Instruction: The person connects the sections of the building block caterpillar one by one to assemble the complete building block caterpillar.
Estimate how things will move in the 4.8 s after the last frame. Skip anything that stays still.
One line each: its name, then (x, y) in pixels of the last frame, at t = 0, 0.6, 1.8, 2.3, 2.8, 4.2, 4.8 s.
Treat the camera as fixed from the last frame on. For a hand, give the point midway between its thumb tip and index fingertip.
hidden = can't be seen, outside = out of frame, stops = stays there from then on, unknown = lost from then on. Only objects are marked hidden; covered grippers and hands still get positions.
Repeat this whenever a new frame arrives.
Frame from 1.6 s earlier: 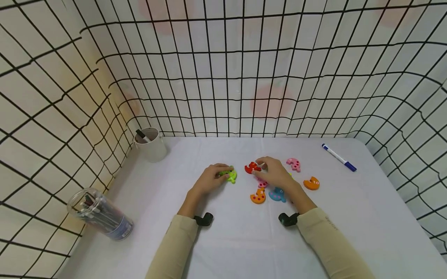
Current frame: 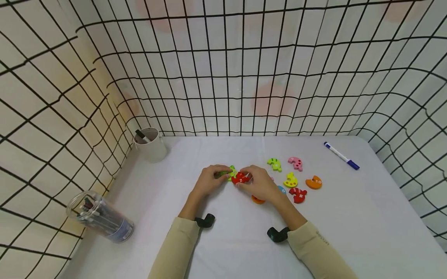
red caterpillar block: (240, 178) (239, 181) (234, 182) (234, 182) (233, 182) stops
orange spotted caterpillar block: (258, 199) (258, 199) (258, 199) (260, 196) (259, 197) (242, 184) (240, 185)
right hand: (241, 178) (240, 181) (252, 183) (261, 197) (258, 197) (243, 184) (240, 185)

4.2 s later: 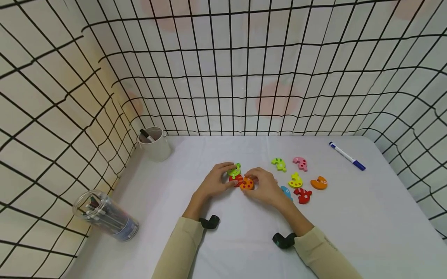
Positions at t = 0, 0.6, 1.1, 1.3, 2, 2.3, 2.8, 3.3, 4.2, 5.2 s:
pink caterpillar block: (270, 179) (270, 179) (270, 179) (267, 181) (269, 180) (267, 179) (257, 175) (248, 177) stops
right hand: (247, 184) (244, 185) (254, 180) (260, 179) (269, 180) (267, 178) (258, 176) (249, 177) (248, 179) (252, 178)

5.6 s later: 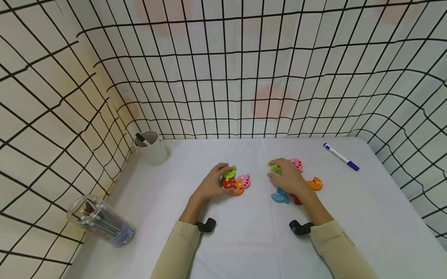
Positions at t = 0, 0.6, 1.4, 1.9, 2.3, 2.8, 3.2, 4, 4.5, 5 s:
lime green caterpillar block: (275, 167) (276, 166) (265, 170) (253, 171) (249, 173) stops
blue caterpillar block: (280, 197) (280, 197) (280, 197) (280, 197) (280, 197) (280, 197) (280, 197) (280, 197) (279, 195) (277, 188)
right hand: (271, 169) (277, 167) (268, 172) (256, 172) (253, 173) (252, 176) (252, 176) (276, 186) (280, 195) (279, 188)

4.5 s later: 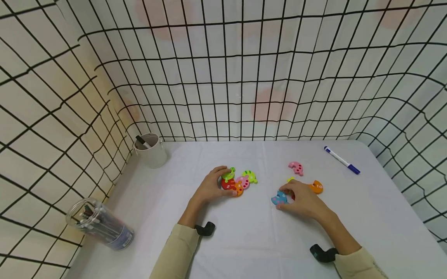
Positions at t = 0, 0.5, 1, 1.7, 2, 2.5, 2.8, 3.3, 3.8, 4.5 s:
blue caterpillar block: (279, 198) (277, 191) (271, 184) (259, 180) (258, 181) stops
right hand: (280, 198) (279, 191) (272, 183) (260, 179) (259, 180) (258, 180) (258, 181) (265, 181) (288, 182) (291, 185)

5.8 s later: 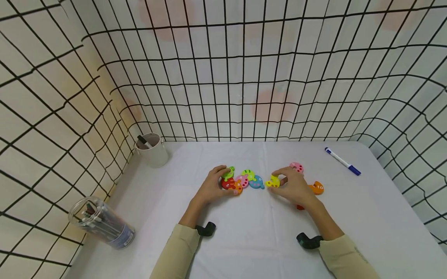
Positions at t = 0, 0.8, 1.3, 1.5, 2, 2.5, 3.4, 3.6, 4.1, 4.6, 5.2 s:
yellow caterpillar block: (272, 182) (264, 186) stops
red caterpillar block: (300, 206) (300, 206) (300, 206) (300, 206) (302, 202) (303, 199) (300, 196) (301, 196) (293, 185) (283, 177) (272, 178)
right hand: (274, 182) (266, 185) (264, 186) (265, 186) (284, 189) (296, 200) (300, 199) (300, 197) (293, 187) (284, 180) (272, 180)

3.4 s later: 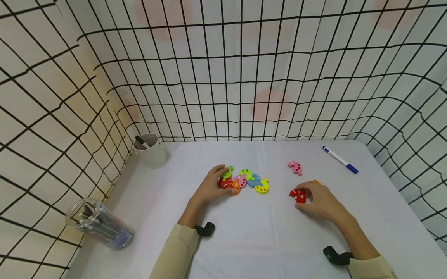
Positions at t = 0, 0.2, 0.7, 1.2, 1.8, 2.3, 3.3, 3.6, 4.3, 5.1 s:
red caterpillar block: (298, 195) (299, 194) (291, 184) (281, 176) (270, 178) stops
right hand: (298, 197) (298, 196) (292, 186) (282, 179) (271, 180) (269, 181) (288, 172) (296, 169) (296, 169) (289, 170)

